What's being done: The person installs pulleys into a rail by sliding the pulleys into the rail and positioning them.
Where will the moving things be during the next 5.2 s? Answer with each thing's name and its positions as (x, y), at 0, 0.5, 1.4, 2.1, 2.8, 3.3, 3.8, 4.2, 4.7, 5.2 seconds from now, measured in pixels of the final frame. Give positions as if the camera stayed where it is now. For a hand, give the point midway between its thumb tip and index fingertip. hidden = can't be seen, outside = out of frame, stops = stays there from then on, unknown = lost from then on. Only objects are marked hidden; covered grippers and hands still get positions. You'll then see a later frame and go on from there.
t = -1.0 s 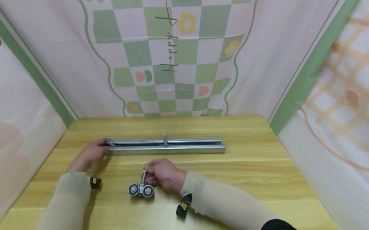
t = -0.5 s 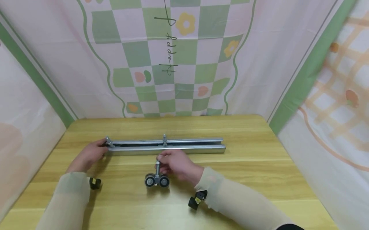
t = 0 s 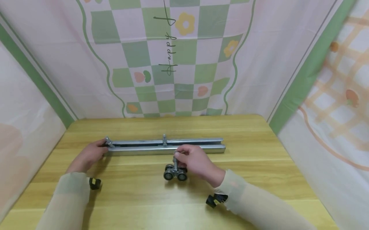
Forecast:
metal four-wheel pulley with bolt: (175, 171) (185, 171) (187, 173) (202, 171) (218, 167) (228, 164) (238, 158) (244, 154) (248, 149) (244, 146)
right hand: (181, 156) (191, 159) (194, 166) (211, 162) (228, 158) (239, 154) (249, 148) (256, 144) (260, 139) (255, 136)

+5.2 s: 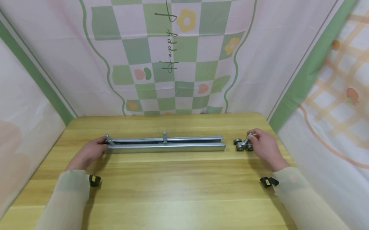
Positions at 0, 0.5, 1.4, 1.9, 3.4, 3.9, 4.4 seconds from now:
metal four-wheel pulley with bolt: (244, 144) (233, 144) (229, 143) (221, 141) (215, 140) stops
right hand: (256, 134) (245, 134) (239, 134) (231, 132) (224, 133) stops

